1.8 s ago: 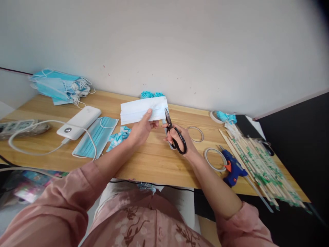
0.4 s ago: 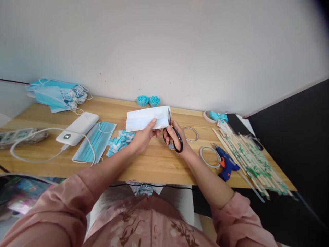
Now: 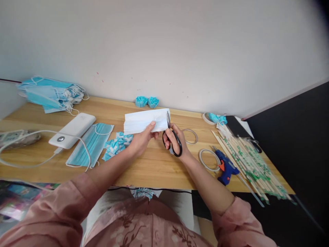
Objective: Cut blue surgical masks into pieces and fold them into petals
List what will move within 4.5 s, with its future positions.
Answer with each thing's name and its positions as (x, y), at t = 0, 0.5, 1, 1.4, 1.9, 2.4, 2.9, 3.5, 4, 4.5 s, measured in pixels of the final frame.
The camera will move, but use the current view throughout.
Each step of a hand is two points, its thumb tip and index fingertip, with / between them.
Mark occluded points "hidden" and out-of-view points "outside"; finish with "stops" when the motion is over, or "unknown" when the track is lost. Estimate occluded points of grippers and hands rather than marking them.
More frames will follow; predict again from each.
pale blue-white surgical mask piece: (147, 121) (147, 120) (146, 121) (145, 122) (143, 119) (141, 120) (140, 121) (145, 124) stops
right hand: (166, 128)/(165, 131) (166, 129)/(165, 131) (165, 128)/(165, 132) (163, 129)/(164, 132) (163, 130)/(165, 131) (161, 131)/(163, 133) (162, 133)/(160, 129) (164, 130)/(163, 127) stops

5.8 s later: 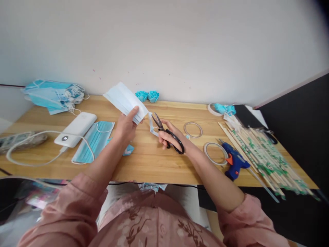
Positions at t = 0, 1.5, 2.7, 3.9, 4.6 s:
pale blue-white surgical mask piece: (126, 102) (136, 105) stops
left hand: (139, 106)/(137, 107) (153, 115)/(150, 116) stops

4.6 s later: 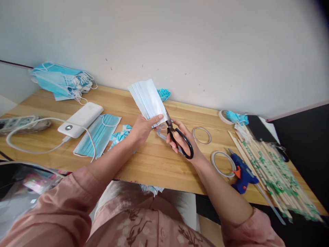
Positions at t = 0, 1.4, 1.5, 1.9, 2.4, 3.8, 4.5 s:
pale blue-white surgical mask piece: (148, 102) (160, 76) (160, 79) (163, 82) (158, 86) stops
black-handled scissors: (174, 134) (179, 117) (180, 119) (182, 122) (180, 122) stops
left hand: (165, 115)/(160, 116) (175, 96)/(170, 95) (177, 98)/(171, 96) (179, 103)/(174, 96) (176, 105)/(174, 95) (170, 93)/(166, 100) (168, 93)/(164, 99)
right hand: (172, 131)/(168, 120) (176, 115)/(174, 102) (176, 117)/(174, 104) (178, 119)/(176, 104) (177, 119)/(175, 104) (175, 119)/(173, 106) (174, 118)/(173, 107)

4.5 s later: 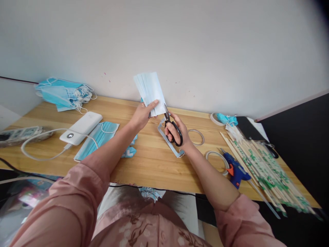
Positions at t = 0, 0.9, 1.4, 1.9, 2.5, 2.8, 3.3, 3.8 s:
pale blue-white surgical mask piece: (151, 93) (149, 93) (148, 93) (155, 98) (157, 100) stops
left hand: (160, 100)/(158, 105) (159, 101)/(158, 101) (161, 103)/(159, 102) (166, 108)/(163, 105) (170, 110)/(165, 109) (170, 110)/(165, 109) (169, 111)/(165, 107) (168, 111)/(164, 106)

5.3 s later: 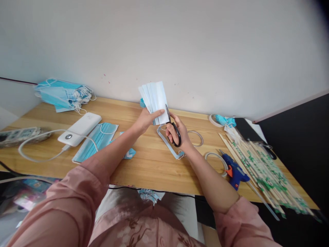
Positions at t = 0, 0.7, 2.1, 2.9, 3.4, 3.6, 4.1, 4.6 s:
pale blue-white surgical mask piece: (155, 102) (153, 100) (158, 107) (158, 108) (158, 107) (158, 108) (157, 109) (157, 111)

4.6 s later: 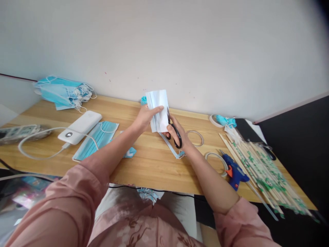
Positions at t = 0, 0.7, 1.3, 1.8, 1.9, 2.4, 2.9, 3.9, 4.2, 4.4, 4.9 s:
pale blue-white surgical mask piece: (158, 110) (161, 114) (161, 116) (161, 115) (161, 115) (161, 115) (161, 116) (161, 119) (162, 122) stops
left hand: (164, 107)/(161, 107) (167, 110)/(164, 110) (168, 111)/(164, 110) stops

